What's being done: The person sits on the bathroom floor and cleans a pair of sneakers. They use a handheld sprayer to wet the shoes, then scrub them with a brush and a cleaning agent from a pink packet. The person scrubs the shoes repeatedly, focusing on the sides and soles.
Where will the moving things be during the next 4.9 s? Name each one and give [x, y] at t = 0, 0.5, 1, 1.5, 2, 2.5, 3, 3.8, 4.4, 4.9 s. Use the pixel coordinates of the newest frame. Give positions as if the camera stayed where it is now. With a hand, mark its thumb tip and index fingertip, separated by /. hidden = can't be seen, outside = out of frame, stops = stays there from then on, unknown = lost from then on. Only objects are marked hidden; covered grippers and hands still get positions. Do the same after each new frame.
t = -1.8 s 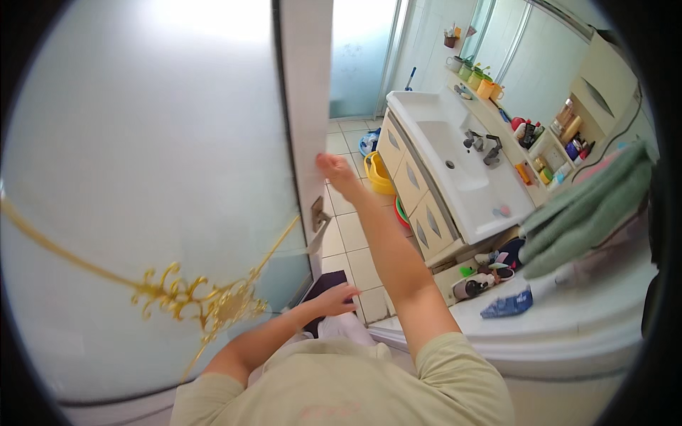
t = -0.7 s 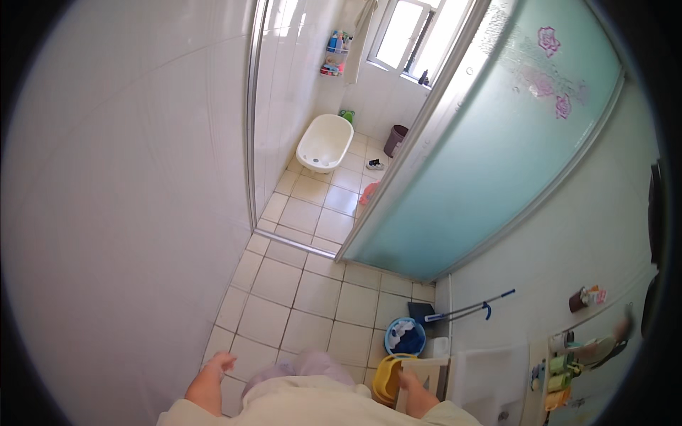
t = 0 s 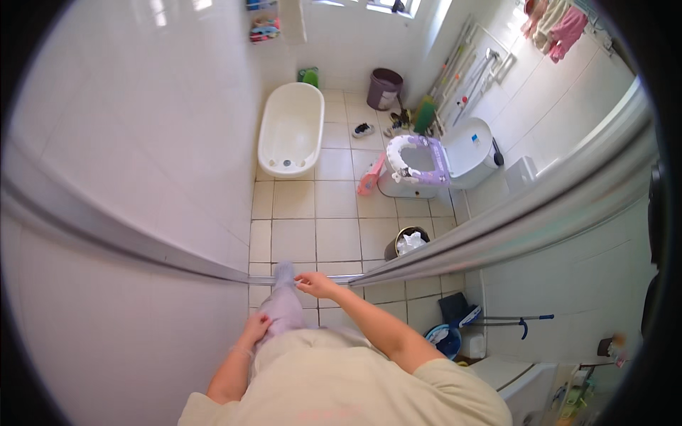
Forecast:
black handheld shower head: [498, 155] [498, 155] [498, 155] [498, 155] [502, 170] [502, 155] [423, 124] [416, 126] [409, 135] [409, 136]
white and blue sneaker: [390, 131] [390, 131] [390, 131] [390, 131] [390, 131] [390, 131] [390, 131] [390, 131] [390, 131] [404, 130]
left hand: [272, 320]/[268, 317] [293, 198]/[289, 206] [331, 123]/[328, 132] [346, 86]/[345, 92] [367, 73]/[364, 81] [483, 55]/[489, 64] [467, 54]/[472, 60] [412, 119]/[411, 126] [404, 129]/[406, 128] [403, 132]/[404, 130]
right hand: [300, 286]/[299, 279] [358, 220]/[362, 223] [377, 144]/[377, 150] [385, 110]/[383, 112] [504, 166]/[500, 167] [502, 151]/[498, 154] [422, 121]/[426, 124] [412, 121]/[415, 125] [407, 133]/[408, 136] [405, 133]/[407, 137]

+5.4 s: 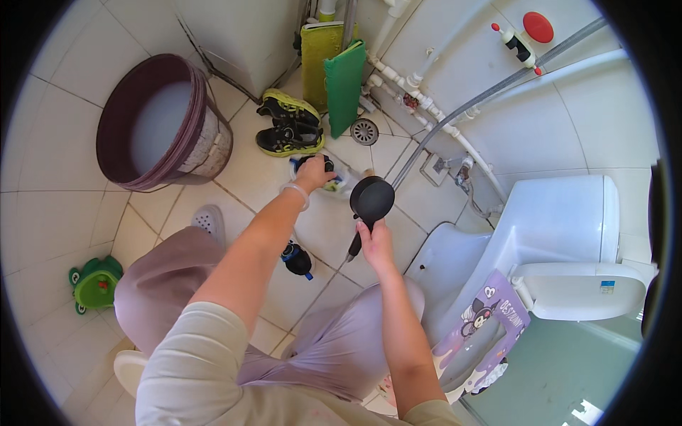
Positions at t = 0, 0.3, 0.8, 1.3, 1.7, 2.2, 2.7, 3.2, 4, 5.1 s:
black handheld shower head: [370, 207] [391, 207] [375, 209] [387, 205] [369, 205] [355, 212] [351, 218] [360, 209] [357, 199] [342, 213]
white and blue sneaker: [323, 175] [339, 169] [345, 167] [348, 167] [339, 161] stops
white and blue sneaker: [295, 257] [295, 257] [295, 257] [295, 257] [295, 229] [294, 208] [309, 220] [320, 205] [332, 189] [332, 189]
black and lime sneaker: [290, 141] [290, 141] [290, 141] [290, 141] [290, 141] [290, 141] [290, 141] [290, 141] [278, 154] [285, 183]
left hand: [331, 177]/[320, 163] [331, 161]/[316, 163] [335, 156]/[337, 158] [333, 197]/[323, 182] [288, 224]/[288, 219] [286, 199]/[288, 197] [311, 230]/[316, 214] [326, 224]/[301, 199] [293, 172]/[292, 162] [295, 196]/[287, 198]
right hand: [358, 222]/[365, 218] [375, 220]/[384, 216] [362, 225]/[369, 224] [372, 220]/[376, 221] [355, 223]/[364, 220] [351, 229]/[359, 225] [350, 234]/[354, 233] [356, 224]/[362, 224] [350, 218]/[356, 208] [339, 233]/[348, 224]

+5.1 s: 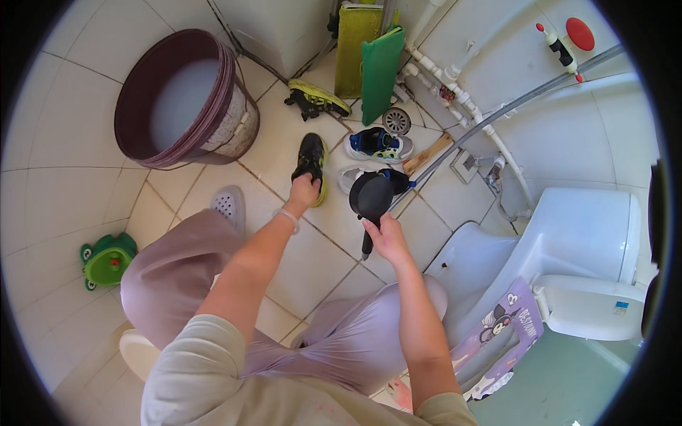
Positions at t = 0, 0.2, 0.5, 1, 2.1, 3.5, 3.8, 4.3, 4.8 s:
black handheld shower head: [371, 202] [353, 209] [373, 197] [379, 189] [363, 187] [408, 185] [398, 187] [383, 194] [363, 202]
black and lime sneaker: [311, 167] [301, 163] [310, 173] [310, 178] [346, 222] stops
black and lime sneaker: [318, 99] [318, 99] [318, 99] [318, 99] [316, 144] [365, 156] [360, 169] [362, 163] [365, 179]
left hand: [319, 182]/[311, 183] [305, 171]/[306, 172] [317, 192]/[314, 188] [318, 206]/[318, 201] [316, 151]/[307, 155] [327, 139]/[334, 140] [327, 147]/[330, 146] [328, 146]/[328, 146] [289, 159]/[292, 158]
right hand: [364, 223]/[374, 214] [352, 227]/[363, 217] [365, 217]/[374, 210] [366, 207]/[374, 203] [357, 209]/[364, 191] [392, 201]/[400, 197] [391, 202]/[398, 199] [379, 213]/[389, 199] [359, 221]/[371, 212]

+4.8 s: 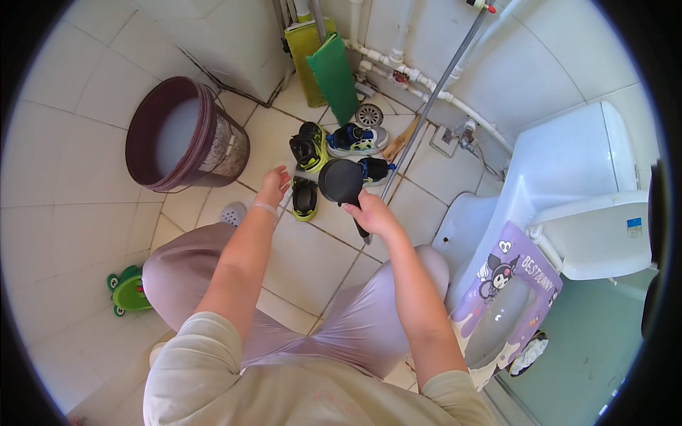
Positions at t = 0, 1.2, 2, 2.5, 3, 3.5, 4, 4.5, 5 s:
black handheld shower head: [344, 189] [394, 178] [338, 185] [343, 180] [615, 101] hidden hidden [639, 166] [639, 166]
pink detergent packet: [420, 357] [420, 357] [420, 357] [420, 357] [420, 357] [420, 357] [420, 357] [410, 345] [397, 268]
left hand: [281, 169]/[284, 168] [303, 208]/[301, 206] [286, 148]/[281, 139] unknown
right hand: [343, 206]/[355, 196] [390, 193]/[401, 193] [342, 206]/[351, 194] [346, 201]/[349, 184] [604, 85]/[595, 86] unknown

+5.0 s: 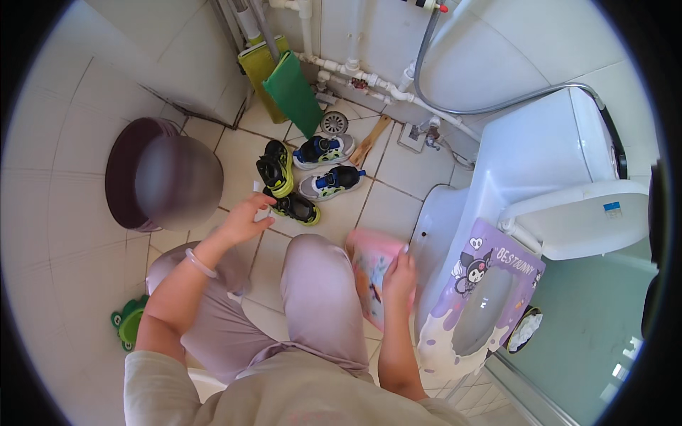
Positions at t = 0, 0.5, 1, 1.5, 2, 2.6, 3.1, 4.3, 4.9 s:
white and blue sneaker: [324, 150] [324, 150] [324, 150] [324, 150] [321, 149] [314, 139] [321, 155] stops
white and blue sneaker: [331, 182] [331, 182] [339, 176] [311, 216] stops
black and lime sneaker: [293, 208] [282, 204] [275, 219] stops
pink detergent packet: [377, 273] [388, 220] [403, 232] [410, 226] [399, 224] [378, 222] [382, 221] [399, 327] [379, 315]
left hand: [272, 222]/[274, 206] [310, 221]/[316, 208] [333, 200]/[331, 179] [320, 219]/[337, 209] [331, 160]/[324, 142] [333, 141]/[331, 131] [332, 227]/[330, 230] [368, 304]/[385, 286] [278, 260]/[288, 253]
right hand: [397, 259]/[401, 252] [414, 272]/[423, 261] [365, 274]/[378, 266] [402, 259]/[410, 255] [410, 264]/[411, 262] [400, 238]/[406, 245] [402, 236]/[408, 245] [391, 349]/[397, 345] [383, 149]/[376, 132]

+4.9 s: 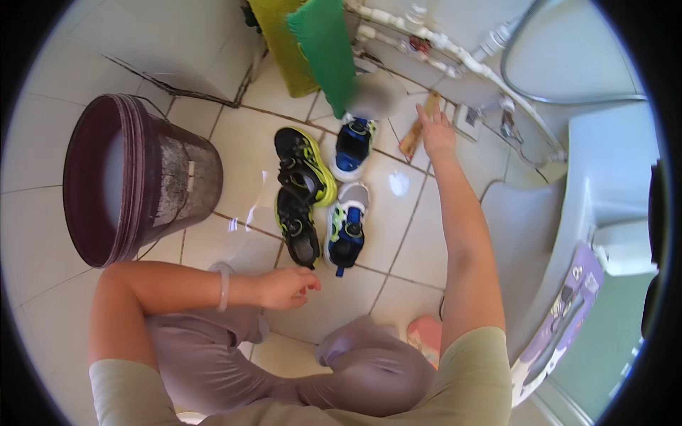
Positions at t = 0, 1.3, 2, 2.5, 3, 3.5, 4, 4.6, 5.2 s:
white and blue sneaker: [355, 143] [326, 156] [312, 169] [312, 169] [312, 169] [312, 169] [324, 162] [326, 162] [338, 153]
wooden scrub brush with red and white bristles: [419, 127] [412, 174] [410, 103] [208, 40] [135, 175] [202, 1] [434, 171] [397, 198] [395, 180]
left hand: [304, 296]/[319, 284] [315, 198]/[321, 180] [425, 120]/[428, 116] [204, 49]/[258, 28] [211, 363]/[235, 329] [296, 364]/[321, 338] [324, 171]/[322, 171] [311, 145]/[320, 146] [315, 143]/[333, 141]
right hand: [428, 134]/[419, 112] [415, 178]/[409, 172] [485, 82]/[472, 72] [262, 121]/[243, 71] [132, 173]/[137, 166] outside [438, 196]/[444, 181] [400, 228]/[409, 209] [393, 209]/[401, 186]

